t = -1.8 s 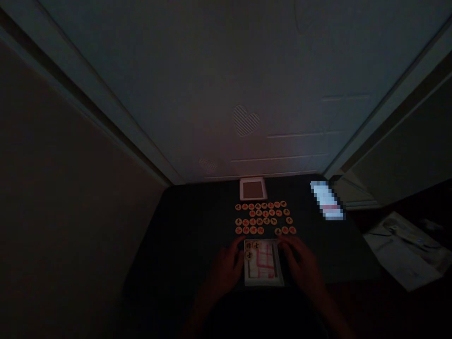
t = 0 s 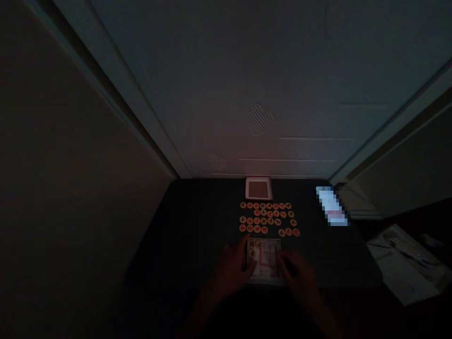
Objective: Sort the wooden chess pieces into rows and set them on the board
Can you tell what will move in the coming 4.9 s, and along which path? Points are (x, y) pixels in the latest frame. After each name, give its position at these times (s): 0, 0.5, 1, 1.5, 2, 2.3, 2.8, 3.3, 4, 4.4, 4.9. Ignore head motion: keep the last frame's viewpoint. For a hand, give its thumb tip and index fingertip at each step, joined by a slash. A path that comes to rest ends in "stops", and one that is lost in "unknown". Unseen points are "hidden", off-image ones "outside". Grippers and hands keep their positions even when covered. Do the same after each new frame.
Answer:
left hand: (252, 261)/(250, 236) (251, 260)/(250, 237) (253, 264)/(251, 238) (252, 263)/(250, 238) (251, 260)/(250, 237) (251, 260)/(250, 237) (251, 255)/(248, 236) (246, 252)/(245, 241) stops
right hand: (280, 261)/(276, 258) (284, 258)/(280, 254) (283, 258)/(279, 254) (284, 259)/(279, 253) (283, 259)/(279, 253) (283, 259)/(279, 253) (297, 226)/(295, 221) (288, 205)/(287, 202) (294, 201)/(291, 201) (290, 204)/(290, 201) (294, 202)/(293, 200)

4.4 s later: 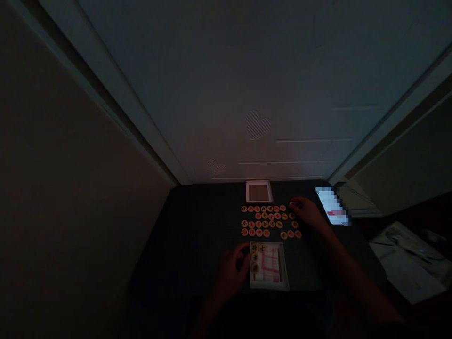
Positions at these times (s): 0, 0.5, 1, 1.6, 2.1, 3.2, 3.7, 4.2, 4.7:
round wooden chess piece: (292, 204) (294, 202) (281, 240) (267, 251) (268, 250) (271, 257) (268, 255) (260, 246) (264, 249)
left hand: (249, 256)/(249, 247) (248, 255)/(248, 246) (255, 253)/(257, 248) (267, 254)/(268, 251) (268, 253)/(268, 251) (266, 253)/(269, 255) (271, 257)/(270, 255) (261, 249)/(261, 246) (266, 252)/(266, 249)
right hand: (291, 205)/(291, 202) (295, 203)/(293, 202) (284, 243)/(281, 238) (271, 261)/(267, 250) (275, 259)/(270, 253) (273, 266)/(268, 254) (275, 266)/(270, 255) (292, 258)/(286, 252) (288, 259)/(282, 253)

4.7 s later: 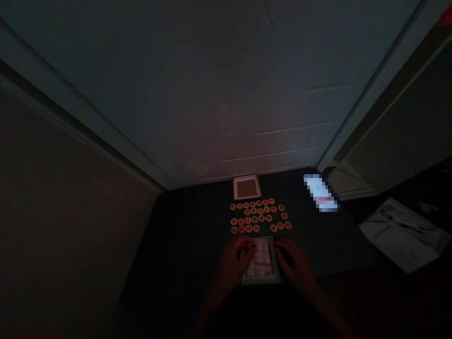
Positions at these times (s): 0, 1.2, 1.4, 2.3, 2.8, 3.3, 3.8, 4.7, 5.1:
round wooden chess piece: (252, 246) (261, 248) (261, 248) (260, 244) stops
left hand: (254, 249)/(255, 246) (261, 255)/(265, 254) (261, 254)/(266, 253) (260, 248)/(262, 242) (253, 250)/(254, 238) (256, 250)/(256, 236) (256, 248)/(257, 238) (245, 237)/(244, 229) (228, 218)/(229, 214)

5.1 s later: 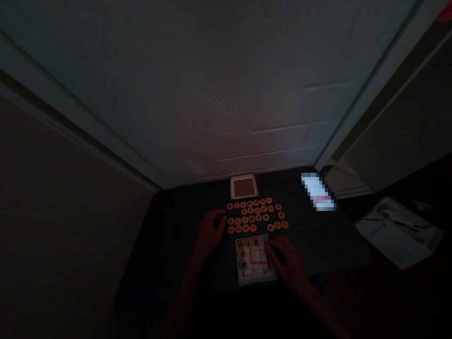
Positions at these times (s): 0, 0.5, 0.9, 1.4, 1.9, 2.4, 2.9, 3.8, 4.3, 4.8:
round wooden chess piece: (258, 218) (258, 218) (259, 218) (259, 219) (252, 225) (243, 250) (252, 257) (252, 255) (247, 266) (247, 271)
left hand: (225, 218)/(225, 214) (249, 215)/(251, 211) (260, 222)/(262, 220) (260, 223)/(262, 222) (252, 228)/(252, 226) (244, 255)/(245, 250) (255, 264)/(253, 263) (249, 255)/(251, 255) (240, 266)/(239, 257) (242, 264)/(239, 254)
right hand: (271, 250)/(267, 245) (272, 249)/(267, 245) (273, 249)/(268, 245) (273, 249)/(268, 245) (273, 249)/(268, 245) (274, 250)/(270, 246) (256, 257)/(257, 257) (255, 260)/(253, 256) (250, 267)/(248, 271) (250, 271)/(248, 275)

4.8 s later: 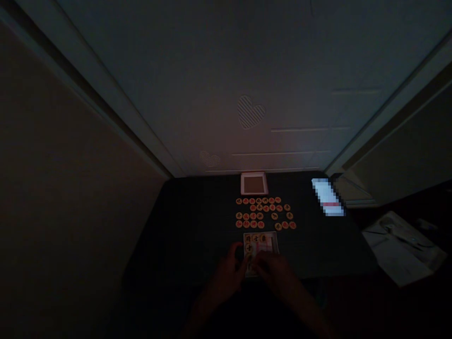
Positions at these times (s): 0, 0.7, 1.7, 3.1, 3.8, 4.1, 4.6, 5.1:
round wooden chess piece: (275, 216) (275, 216) (275, 216) (275, 216) (274, 216) (274, 217) (274, 217) (262, 224)
left hand: (248, 258)/(245, 248) (248, 257)/(242, 244) (249, 258)/(243, 243) (247, 240)/(247, 230) (275, 218)/(276, 216) (275, 218)/(275, 218) (275, 219)/(275, 217) (265, 228)/(265, 221)
right hand: (256, 265)/(253, 269) (255, 267)/(250, 269) (260, 255)/(254, 254) (289, 240)/(286, 238) (294, 239)/(289, 236) stops

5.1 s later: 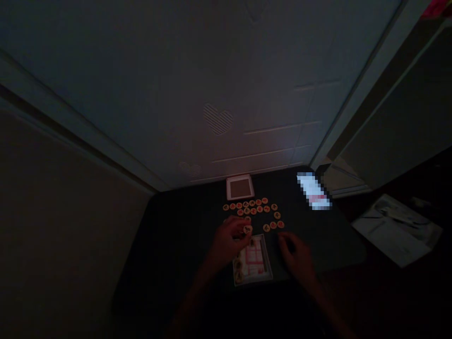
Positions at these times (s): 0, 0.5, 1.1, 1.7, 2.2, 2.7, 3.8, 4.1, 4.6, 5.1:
round wooden chess piece: (248, 229) (243, 237) (241, 236) (250, 241) (254, 249) (262, 245) (258, 245) (260, 242) stops
left hand: (250, 233)/(251, 226) (245, 241)/(244, 238) (242, 239)/(243, 237) (250, 245)/(253, 242) (256, 255)/(259, 249) (252, 251)/(253, 246) (257, 250)/(261, 241) (257, 248)/(263, 239) (258, 246)/(261, 238) (258, 245)/(259, 237)
right hand: (281, 239)/(278, 236) (281, 239)/(278, 237) (280, 241)/(278, 238) (260, 252)/(257, 246) (258, 254)/(257, 249) (264, 250)/(262, 243) (273, 245)/(269, 243) (271, 246)/(267, 245) stops

